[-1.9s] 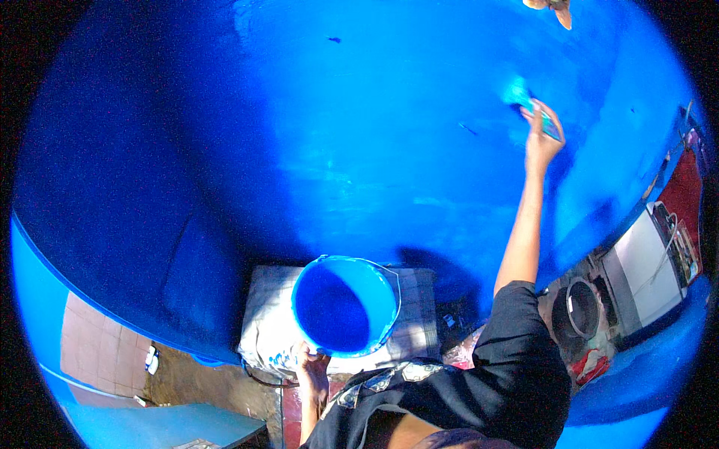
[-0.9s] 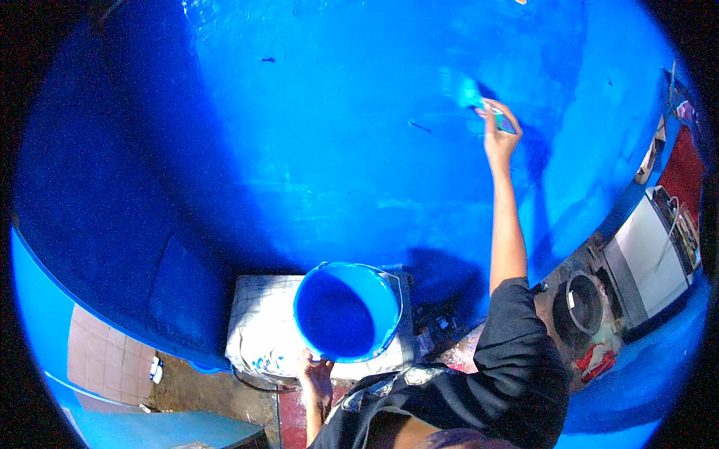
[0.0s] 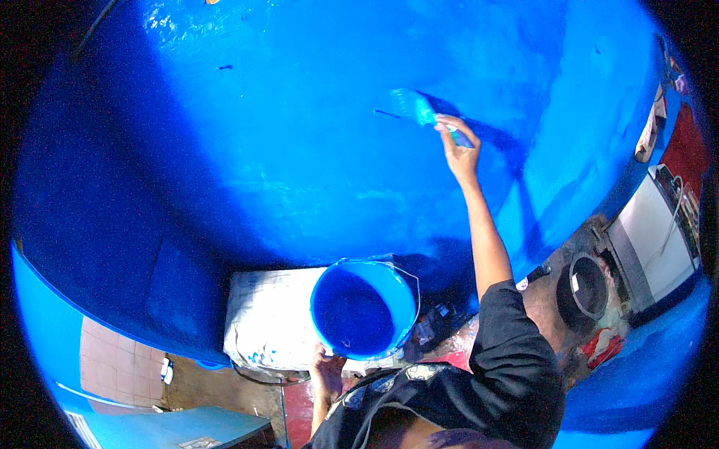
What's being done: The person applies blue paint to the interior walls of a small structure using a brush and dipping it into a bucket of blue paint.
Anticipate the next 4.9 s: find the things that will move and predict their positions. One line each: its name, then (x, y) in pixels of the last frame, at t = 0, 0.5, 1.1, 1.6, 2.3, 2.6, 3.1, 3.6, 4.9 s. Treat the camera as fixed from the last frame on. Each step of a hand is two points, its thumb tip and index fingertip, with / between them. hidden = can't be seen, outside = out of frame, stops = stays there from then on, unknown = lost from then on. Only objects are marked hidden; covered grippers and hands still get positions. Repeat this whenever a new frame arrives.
blue paint bucket: (363, 309) (358, 308) (357, 306) (366, 306) (365, 306) (370, 311) (380, 324) (375, 329) (323, 322)
paintbrush with teal handle: (430, 116) (457, 112) (497, 99) (513, 118) (456, 140) (395, 293) (387, 327) (377, 324) (370, 317)
left hand: (329, 355)/(327, 334) (327, 355)/(325, 335) (317, 347)/(321, 333) (329, 351)/(331, 329) (325, 346)/(331, 327) (329, 339)/(334, 325) (343, 349)/(343, 329) (337, 354)/(344, 338) (298, 356)/(299, 344)
right hand: (443, 126)/(442, 121) (469, 118)/(468, 114) (494, 107)/(494, 100) (514, 116)/(513, 112) (483, 136)/(474, 134) (388, 289)/(387, 287) (381, 330)/(383, 327) (374, 330)/(375, 327) (378, 310)/(378, 309)

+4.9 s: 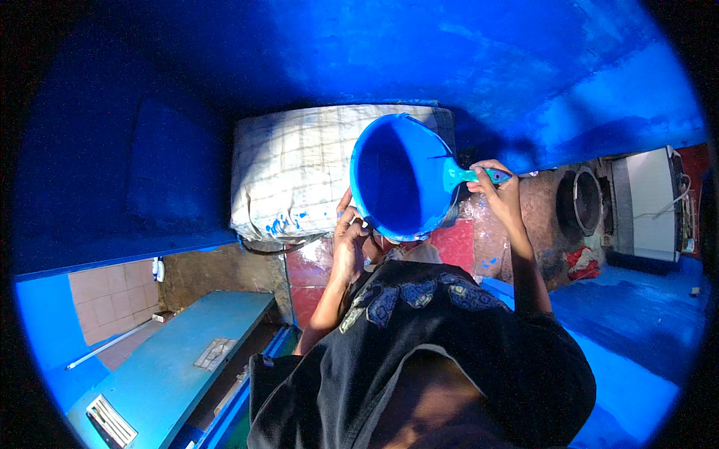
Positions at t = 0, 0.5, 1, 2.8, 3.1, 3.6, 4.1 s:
blue paint bucket: (402, 176) (403, 174) (401, 176) (388, 175) (384, 174) (370, 174) (356, 183)
paintbrush with teal handle: (463, 175) (448, 177) (419, 187) (445, 159) (447, 160) (447, 167) (457, 148)
left hand: (363, 228)/(362, 209) (361, 222)/(364, 209) (357, 226)/(359, 213) (342, 227)/(339, 213) (342, 225)/(339, 211) (336, 228)/(332, 200) (323, 239)/(317, 216)
right hand: (477, 168)/(473, 167) (462, 192)/(458, 186) (428, 200)/(423, 195) (478, 159)/(467, 159) (477, 156)/(468, 157) (471, 143)/(461, 154) (488, 125)/(474, 136)

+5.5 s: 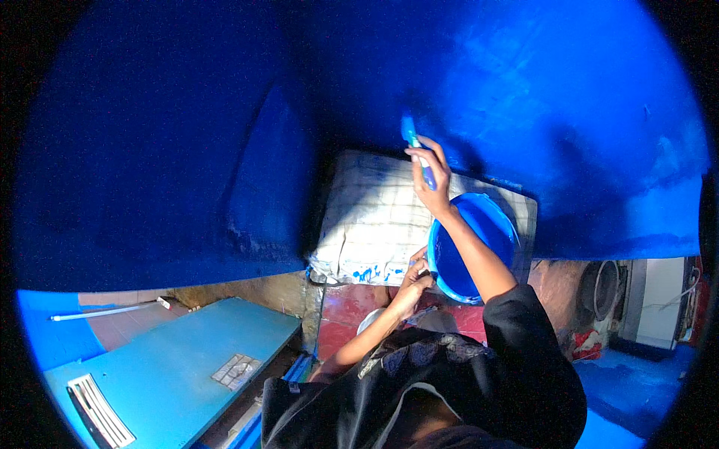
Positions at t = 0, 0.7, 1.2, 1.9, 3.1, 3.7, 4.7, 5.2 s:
blue paint bucket: (473, 247) (462, 248) (463, 249) (478, 255) (471, 283) (395, 279) (339, 280) (337, 279)
paintbrush with teal handle: (417, 148) (392, 149) (456, 145) (369, 145) (426, 153) (416, 163) (382, 182) (454, 188)
left hand: (432, 283)/(432, 274) (416, 287)/(420, 262) (414, 289)/(417, 271) (428, 295)/(436, 279) (423, 313)/(433, 300) (349, 329)/(351, 308) (307, 337)/(309, 321) (295, 334)/(304, 313)
right hand: (416, 158)/(412, 152) (388, 163)/(387, 151) (447, 152)/(446, 145) (364, 166)/(365, 153) (418, 169)/(418, 164) (416, 183)/(411, 178) (384, 201)/(381, 198) (437, 200)/(437, 190)

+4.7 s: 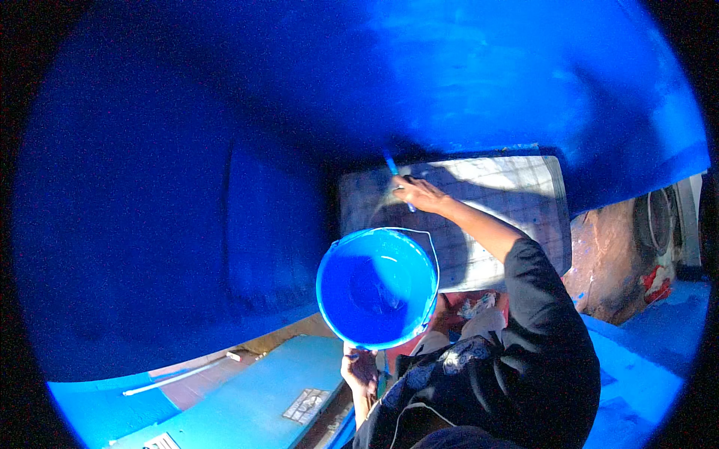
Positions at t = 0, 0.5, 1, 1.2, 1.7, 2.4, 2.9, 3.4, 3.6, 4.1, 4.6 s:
paintbrush with teal handle: (397, 176) (471, 159) (467, 145) (494, 138) (400, 136) (405, 126) (457, 115) (501, 119) (428, 123) (478, 99) (511, 97)
left hand: (353, 355)/(353, 337) (339, 353)/(348, 331) (340, 350)/(347, 334) (338, 349)/(347, 331) (339, 347)/(347, 329) (338, 348)/(347, 330) (339, 349)/(348, 330) (348, 347)/(350, 331) (340, 347)/(348, 330) (351, 348)/(351, 334) (349, 348)/(350, 331)
right hand: (405, 196)/(402, 194) (458, 177)/(455, 167) (462, 167)/(460, 161) (482, 160)/(480, 151) (403, 171)/(401, 166) (415, 162)/(409, 159) (451, 151)/(445, 146) (490, 141)/(487, 138) (434, 154)/(427, 148) (470, 132)/(464, 123) (493, 116)/(490, 111)

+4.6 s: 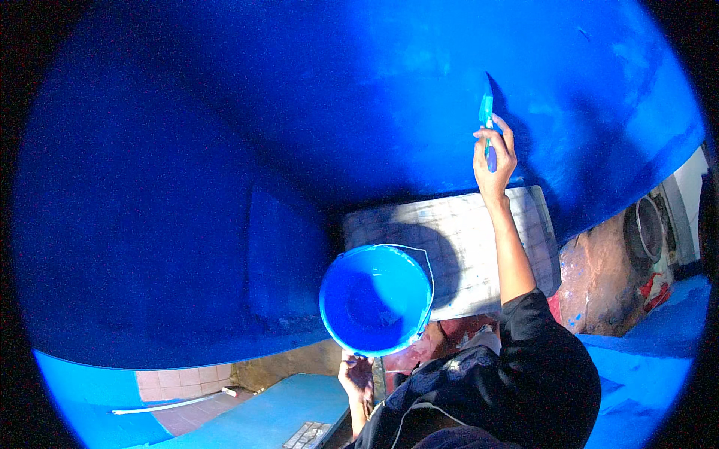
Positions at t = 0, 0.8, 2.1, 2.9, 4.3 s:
paintbrush with teal handle: (488, 121) (388, 125) (389, 86) (460, 61) (315, 59)
right hand: (474, 139)/(470, 135) (397, 146)/(395, 143) (396, 110)/(392, 108) (450, 82)/(446, 78) (327, 79)/(319, 73)

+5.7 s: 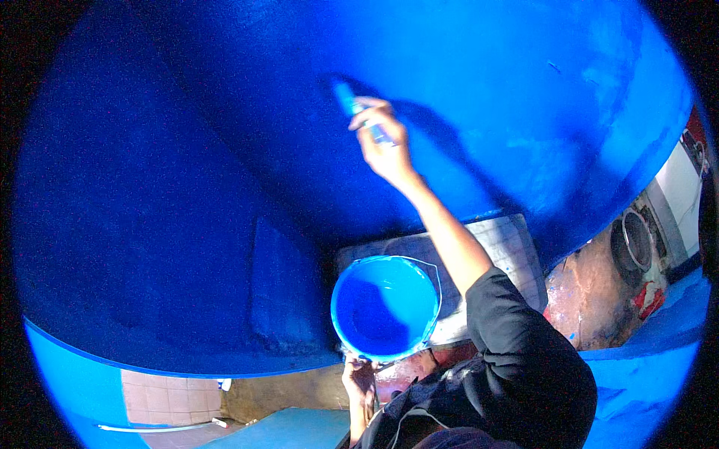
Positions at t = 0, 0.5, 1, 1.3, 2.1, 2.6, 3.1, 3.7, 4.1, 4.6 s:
paintbrush with teal handle: (359, 111) (383, 108) (386, 120) (402, 122) (466, 142) (406, 156) (390, 188) (411, 185) (474, 167) (453, 168)
right hand: (368, 125)/(362, 125) (393, 130)/(390, 129) (391, 143)/(385, 141) (405, 139)/(401, 140) (454, 160)/(450, 157) (410, 174)/(407, 173) (399, 201)/(397, 201) (412, 201)/(409, 200) (472, 181)/(471, 180) (455, 186)/(453, 186)

